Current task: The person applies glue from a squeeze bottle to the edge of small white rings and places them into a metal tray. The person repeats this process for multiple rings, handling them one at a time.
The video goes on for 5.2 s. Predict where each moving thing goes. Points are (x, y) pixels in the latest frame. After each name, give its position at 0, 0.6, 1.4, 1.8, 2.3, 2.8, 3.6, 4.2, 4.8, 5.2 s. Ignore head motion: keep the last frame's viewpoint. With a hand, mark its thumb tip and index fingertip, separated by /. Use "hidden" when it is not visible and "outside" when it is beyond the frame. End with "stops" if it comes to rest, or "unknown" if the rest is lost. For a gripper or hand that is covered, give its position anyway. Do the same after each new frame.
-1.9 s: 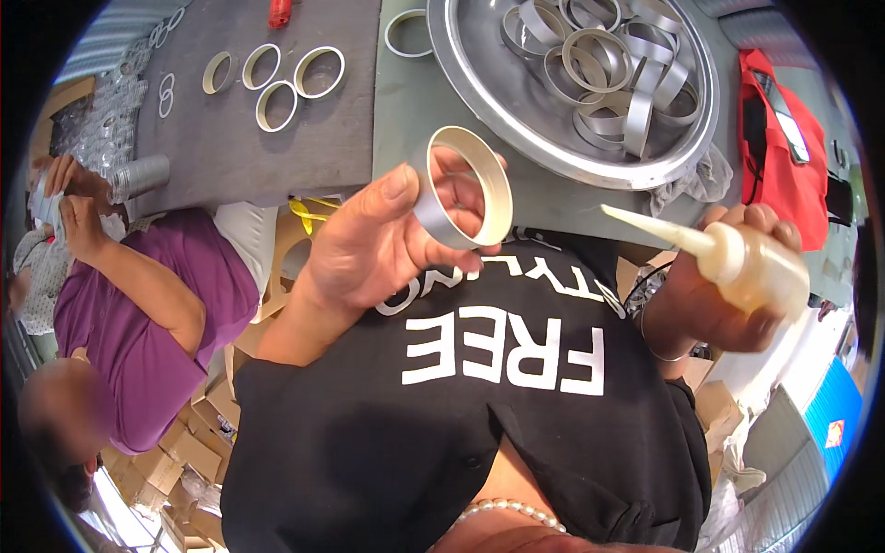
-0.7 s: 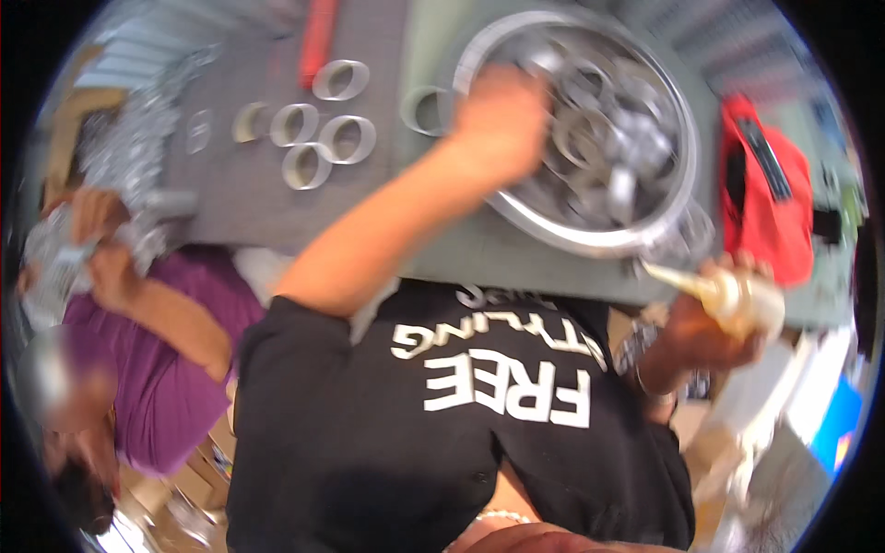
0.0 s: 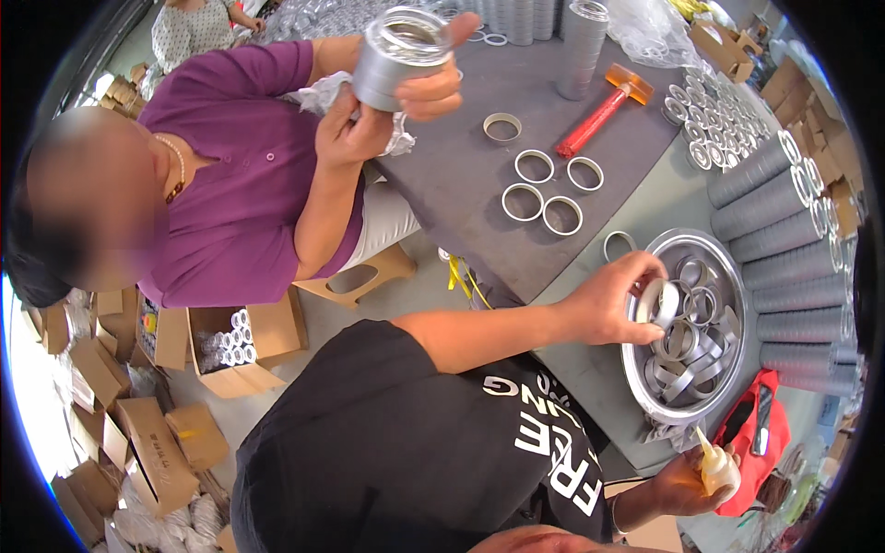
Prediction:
glue squeeze bottle: (716, 469) (714, 461) (632, 462) (642, 470) (669, 459) (698, 431) (703, 453) (702, 451) (704, 453) (704, 465)
silver-white ring: (657, 304) (574, 318) (604, 386) (609, 397) (607, 417) (594, 352) (588, 260) stops
left hand: (652, 336)/(661, 279) (567, 338)/(585, 297) (607, 351)/(608, 384) (578, 431)/(625, 365) (584, 412)/(618, 415) (567, 366)/(612, 329) (653, 357)/(676, 323) (672, 317)/(688, 287) (677, 291)/(693, 282) (647, 329)/(690, 295)
right hand: (726, 496)/(737, 456) (726, 492)/(736, 441) (605, 461)/(655, 472) (611, 478)/(674, 465) (668, 467)/(704, 435) (724, 440)/(710, 409) (718, 466)/(718, 440) (716, 464)/(715, 439) (717, 469)/(717, 443) (721, 484)/(725, 453)

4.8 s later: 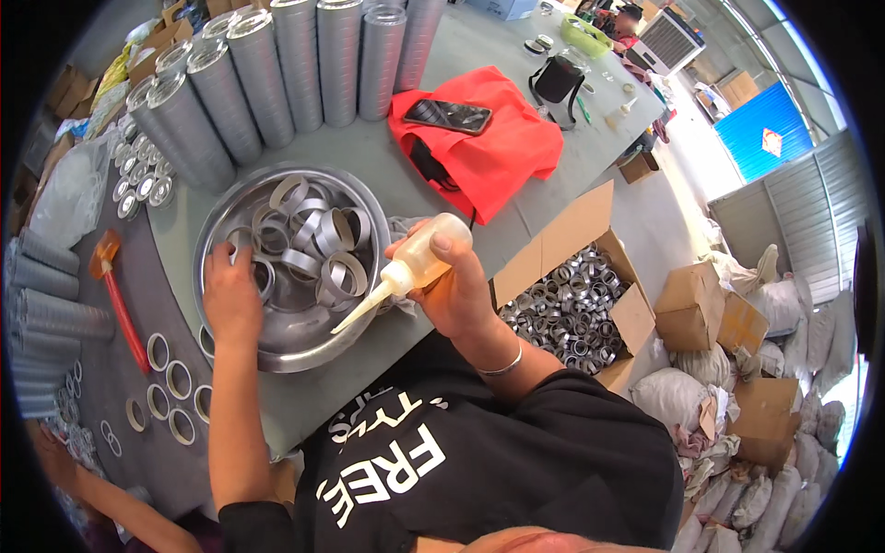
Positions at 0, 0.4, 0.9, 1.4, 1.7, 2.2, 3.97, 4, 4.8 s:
glue squeeze bottle: (423, 254) (445, 248) (460, 260) (394, 390) (396, 387) (414, 350) (460, 221) (459, 221) (443, 198)
silver-white ring: hidden hidden (289, 310) (332, 368) (325, 368) (350, 381) (139, 274) stops
silver-white ring: (206, 340) (206, 340) (206, 340) (206, 340) (206, 340) (206, 340) (191, 323) (186, 324) (171, 262)
left hand: (257, 266)/(251, 242) (292, 305)/(263, 248) (254, 315)/(279, 284) (270, 359)/(332, 353) (287, 377)/(314, 341) (349, 409)/(319, 362) (210, 317)/(184, 299) (204, 316)/(179, 299) (183, 263)/(169, 246)
right hand: (449, 233)/(420, 227) (476, 222)/(437, 213) (490, 252)/(464, 207) (388, 418)/(403, 373) (389, 411)/(404, 368) (417, 380)/(409, 289) (483, 193)/(440, 198) (482, 193)/(439, 198) (469, 170)/(420, 179)

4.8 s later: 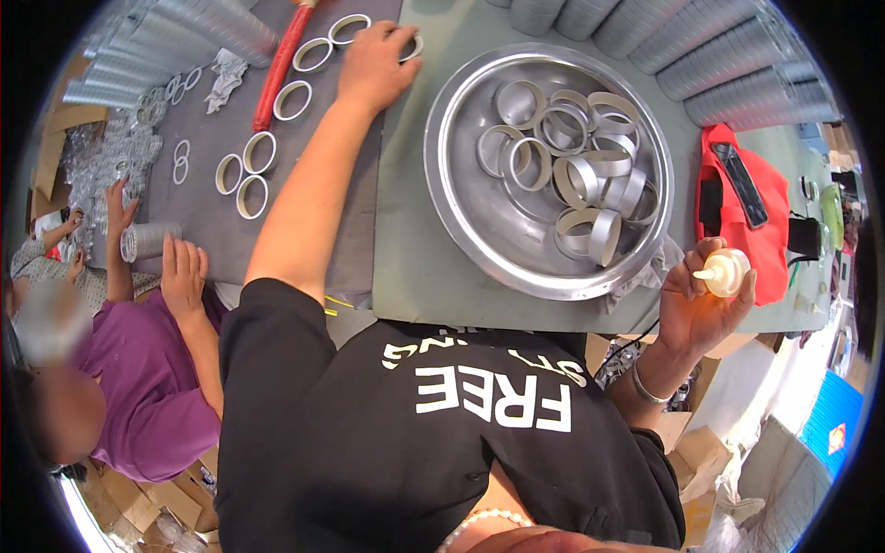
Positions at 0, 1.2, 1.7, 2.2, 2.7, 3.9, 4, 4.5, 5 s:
glue squeeze bottle: (723, 271) (633, 427) (596, 425) (647, 401) (683, 292) (678, 292) (685, 294) (682, 404) (581, 420)
silver-white ring: (407, 46) (310, 92) stops
silver-white ring: (530, 163) (505, 318) (516, 327) (542, 362) (485, 310) (298, 182) stops
silver-white ring: (501, 149) (501, 149) (501, 149) (501, 149) (501, 149) (372, 244) (363, 257) (489, 308) (504, 332)
left hand: (414, 57)/(411, 30) (455, 272)/(522, 302) (521, 358)/(521, 279) (520, 363)/(550, 362) (479, 329)/(486, 274) (381, 254)/(363, 201) (366, 271)/(360, 214) (437, 280)/(483, 280) (470, 302)/(515, 309)
right hand: (754, 277)/(724, 239) (587, 451)/(685, 424) (565, 427)/(633, 427) (628, 423)/(696, 359) (723, 287)/(682, 250) (717, 292)/(693, 250) (721, 300)/(690, 253) (663, 447)/(731, 379) (546, 424)/(612, 423)

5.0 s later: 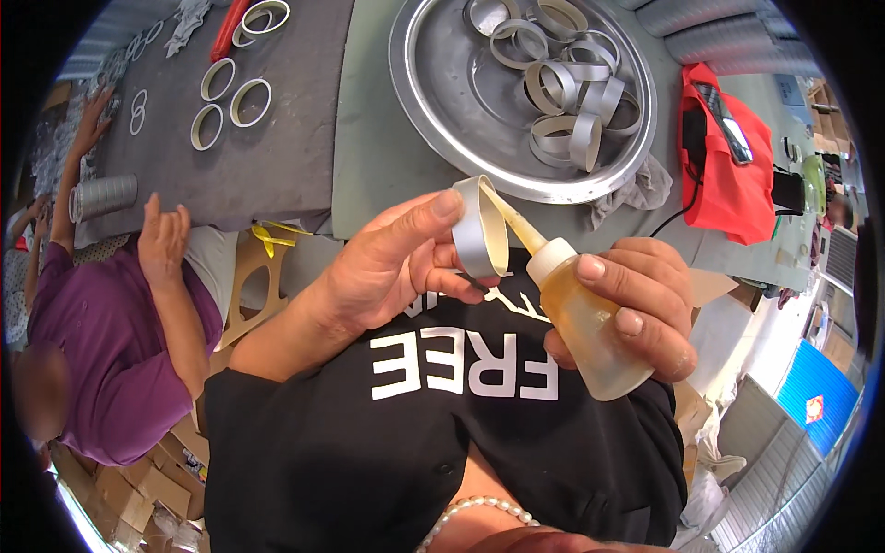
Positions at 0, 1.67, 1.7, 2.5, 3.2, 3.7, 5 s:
glue squeeze bottle: (589, 321) (699, 205) (700, 207) (692, 213) (629, 311) (556, 323) (678, 194)
silver-white ring: (481, 225) (272, 125) stops
silver-white ring: hidden hidden hidden (338, 155) (433, 211) (457, 228) (310, 139)
left hand: (438, 187)/(492, 210) (440, 124)/(433, 79) (485, 135)/(483, 93) (343, 135)/(335, 126) (375, 159)/(454, 202) (418, 180)/(475, 215) (316, 149)/(300, 103)
right hand: (543, 334)/(631, 318) (736, 212)/(700, 169) (737, 213)/(701, 170) (735, 221)/(698, 173) (591, 367)/(693, 292) (538, 321)/(598, 323) (716, 195)/(684, 164)

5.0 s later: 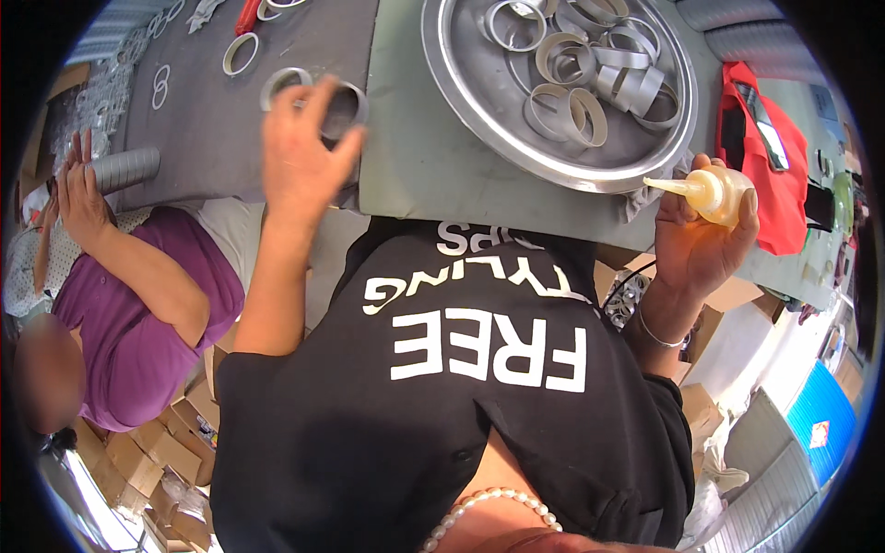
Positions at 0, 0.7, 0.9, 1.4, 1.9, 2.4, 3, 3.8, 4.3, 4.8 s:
glue squeeze bottle: (716, 195) (732, 222) (733, 221) (724, 201) (670, 314) (598, 318) (657, 288) (706, 202) (726, 218) (729, 233)
silver-white ring: (340, 111) (311, 48) stops
silver-white ring: (586, 118) (613, 118) (547, 70) (395, 114) (463, 182) (491, 210) (519, 233) (342, 21) hidden hidden
silver-white ring: (552, 111) (552, 111) (552, 111) (552, 111) (552, 111) (552, 111) (552, 111) (552, 111) (561, 115) (578, 149)
left hand: (346, 122)/(330, 75) (606, 132)/(599, 102) (533, 59)/(528, 67) (407, 130)/(379, 80) (418, 144)/(476, 164) (463, 189)/(504, 190) (494, 248)/(529, 211) (317, 94)/(309, 73) (560, 143)/(541, 99) (576, 191)/(575, 113)
right hand: (754, 201)/(724, 165) (770, 238)/(748, 195) (767, 235)/(743, 191) (765, 217)/(732, 164) (635, 371)/(739, 296) (558, 323)/(642, 322) (629, 317)/(708, 228) (743, 200)/(707, 161) (764, 224)/(731, 178) (763, 256)/(744, 197)

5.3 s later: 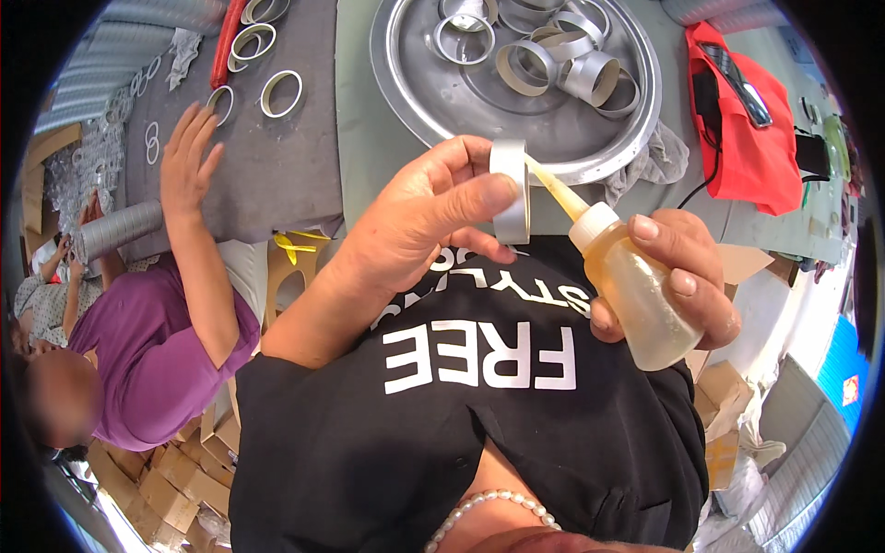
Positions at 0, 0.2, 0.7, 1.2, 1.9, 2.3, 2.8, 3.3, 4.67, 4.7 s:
glue squeeze bottle: (635, 289) (634, 291) (679, 252) (679, 165) (710, 177) (692, 265) (604, 301) (640, 296) (708, 187) (706, 188)
silver-white ring: (510, 192) (516, 187) (534, 230) (430, 180) (251, 127) stops
silver-white ring: (463, 39) (463, 39) (463, 39) (463, 39) (475, 42) (482, 157) (498, 198) (524, 209) (294, 149) (294, 149)
silver-white ring: (469, 10) (469, 10) (469, 10) (469, 10) (469, 10) (469, 10) (469, 10) (469, 10) (486, 18) (484, 19)
left hand: (506, 177)/(515, 151) (527, 242)/(506, 132) (523, 239)/(548, 209) (448, 203)/(423, 120) (465, 60)/(468, 16) (453, 128)/(498, 138) (478, 174)/(510, 168) (510, 246)/(520, 165) (482, 53)/(482, 6) (489, 57)/(484, 6)
right hand: (579, 304)/(692, 280) (592, 315)/(687, 278) (678, 267)/(713, 190) (721, 162)/(675, 131) (752, 181)/(714, 142) (665, 313)/(756, 230) (560, 308)/(650, 298) (610, 328)/(686, 262) (748, 183)/(710, 142) (748, 188)/(711, 146)

